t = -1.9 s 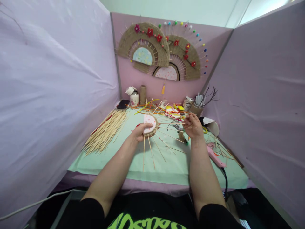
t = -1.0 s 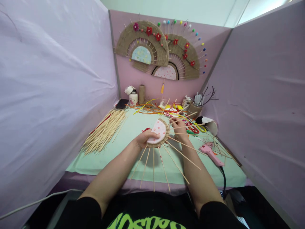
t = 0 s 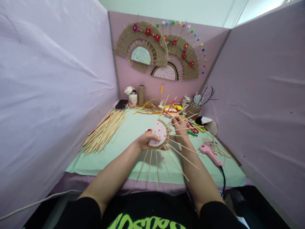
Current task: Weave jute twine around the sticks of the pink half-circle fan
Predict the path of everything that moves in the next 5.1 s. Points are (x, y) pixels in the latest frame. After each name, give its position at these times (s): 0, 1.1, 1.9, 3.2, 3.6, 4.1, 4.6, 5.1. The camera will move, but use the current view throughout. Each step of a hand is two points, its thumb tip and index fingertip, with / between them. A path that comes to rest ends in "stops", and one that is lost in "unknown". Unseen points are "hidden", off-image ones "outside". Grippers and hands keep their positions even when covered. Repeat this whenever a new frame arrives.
pink half-circle fan with sticks: (159, 134) (159, 133) (158, 133) (159, 135) (162, 140) (162, 140) (163, 142) (164, 143)
jute twine with small ball: (173, 121) (182, 118) (164, 119) (180, 119) (186, 119) (167, 123) (169, 124) (175, 123)
left hand: (160, 141)/(169, 132) (159, 138)/(166, 132) (159, 131)/(165, 132) (160, 136)/(165, 131) (163, 141)/(167, 137) (164, 141)/(168, 136) (166, 143)/(170, 131) (167, 145)/(170, 132)
right hand: (173, 117)/(172, 119) (189, 113)/(186, 112) (162, 122)/(161, 116) (187, 113)/(188, 112) (198, 113)/(197, 110) (169, 119)/(166, 116) (171, 117)/(168, 114) (178, 115)/(178, 115)

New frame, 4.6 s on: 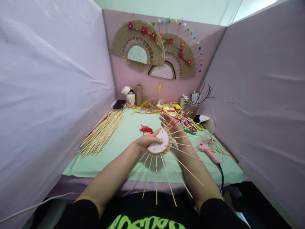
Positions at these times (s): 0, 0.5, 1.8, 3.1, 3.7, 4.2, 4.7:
pink half-circle fan with sticks: (162, 141) (162, 143) (155, 131) (153, 128) (153, 128) (152, 128) (155, 134)
jute twine with small ball: (167, 123) (173, 122) (170, 123) (168, 124) (168, 126) (174, 122) (183, 119)
left hand: (164, 143)/(168, 130) (165, 144)/(168, 131) (158, 131)/(155, 118) (154, 125)/(152, 115) (155, 126)/(150, 110) (155, 127)/(150, 110) (158, 133)/(158, 118)
right hand: (169, 116)/(166, 114) (175, 114)/(176, 114) (169, 120)/(169, 122) (168, 123)/(169, 124) (169, 124)/(170, 126) (177, 117)/(177, 119) (192, 110)/(185, 112)

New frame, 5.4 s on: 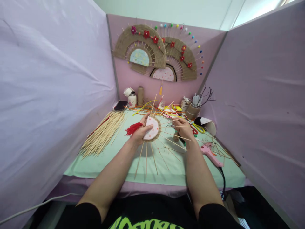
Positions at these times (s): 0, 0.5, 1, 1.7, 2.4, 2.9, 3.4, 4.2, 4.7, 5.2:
pink half-circle fan with sticks: (152, 128) (150, 127) (149, 127) (146, 126) (123, 119) (127, 120) (149, 129) (147, 128) (148, 129) (144, 125)
jute twine with small ball: (172, 127) (163, 131) (165, 130) (169, 127) (175, 126) (171, 121) (160, 127) (161, 130) (180, 123) (177, 121)
left hand: (154, 126)/(148, 111) (151, 124)/(150, 117) (150, 125)/(149, 116) (147, 122)/(145, 115) (121, 113)/(123, 107) (126, 115)/(128, 110) (151, 126)/(150, 120) (149, 125)/(148, 117) (150, 127)/(150, 120) (145, 122)/(144, 116)

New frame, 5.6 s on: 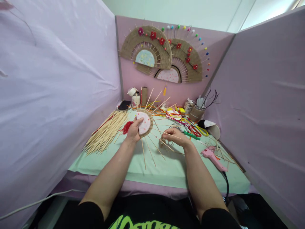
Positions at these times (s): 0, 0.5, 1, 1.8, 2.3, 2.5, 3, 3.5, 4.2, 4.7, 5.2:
jute twine with small ball: (163, 135) (163, 136) (169, 132) (181, 125) (166, 128) (158, 136) (158, 135) (159, 134) (175, 125) (176, 123) (157, 135)
left hand: (144, 118)/(142, 113) (145, 119)/(143, 113) (144, 118)/(142, 112) (147, 119)/(143, 113) (142, 117)/(138, 112) (143, 116)/(140, 113) (146, 122)/(148, 115) (146, 120)/(149, 115) (147, 120)/(146, 113) (144, 118)/(141, 112) (143, 117)/(144, 113)
right hand: (162, 137)/(163, 140) (164, 139)/(163, 142) (170, 132)/(170, 134) (188, 118)/(185, 122) (166, 127)/(165, 128) (158, 136)/(158, 139) (158, 134)/(158, 137) (159, 135)/(159, 138) (177, 120)/(175, 120) (178, 119)/(177, 119) (156, 136)/(158, 139)

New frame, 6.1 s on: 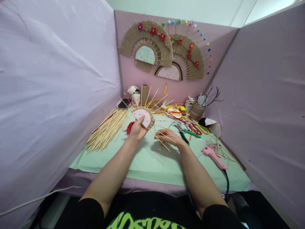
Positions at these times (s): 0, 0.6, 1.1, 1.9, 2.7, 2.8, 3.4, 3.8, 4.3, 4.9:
pink half-circle fan with sticks: (143, 118) (139, 115) (136, 115) (142, 116) (143, 115) (143, 115) (142, 116) (141, 116) (134, 113) (138, 115)
jute twine with small ball: (156, 135) (172, 124) (169, 126) (153, 138) (153, 138) (153, 138) (153, 137) (153, 137) (166, 128) (148, 143)
left hand: (145, 115)/(146, 112) (142, 113)/(136, 108) (138, 112)/(132, 108) (145, 116)/(145, 110) (148, 117)/(146, 113) (148, 117)/(146, 113) (148, 116)/(148, 116) (149, 116)/(147, 115) (143, 114)/(138, 111) (146, 115)/(143, 113)
right hand: (156, 137)/(156, 140) (172, 121)/(173, 124) (170, 124)/(170, 126) (152, 139)/(154, 141) (152, 140)/(154, 142) (152, 140)/(154, 142) (152, 139)/(154, 141) (152, 140)/(154, 142) (165, 126)/(167, 129) (148, 144)/(151, 148)

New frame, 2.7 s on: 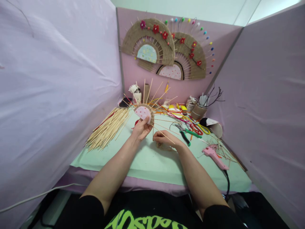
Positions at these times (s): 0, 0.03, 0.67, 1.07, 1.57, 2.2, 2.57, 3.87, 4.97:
pink half-circle fan with sticks: (144, 114) (144, 114) (143, 115) (142, 115) (135, 112) (139, 114) (150, 117) (145, 117) (146, 117)
jute twine with small ball: (153, 137) (153, 137) (154, 137) (154, 137) (167, 127) (148, 142) (157, 132) (169, 125) (174, 125)
left hand: (149, 116)/(147, 112) (149, 116)/(147, 112) (149, 115)/(149, 115) (150, 115)/(148, 114) (144, 113)/(139, 110) (147, 114)/(144, 112) (157, 120)/(155, 115) (154, 120)/(151, 117) (153, 120)/(151, 118)
right hand: (153, 139)/(154, 141) (153, 139)/(155, 141) (153, 138)/(155, 140) (153, 139)/(155, 141) (166, 126)/(168, 128) (148, 143)/(152, 147) (156, 132)/(159, 136) (168, 120)/(169, 123) (174, 119)/(175, 121)

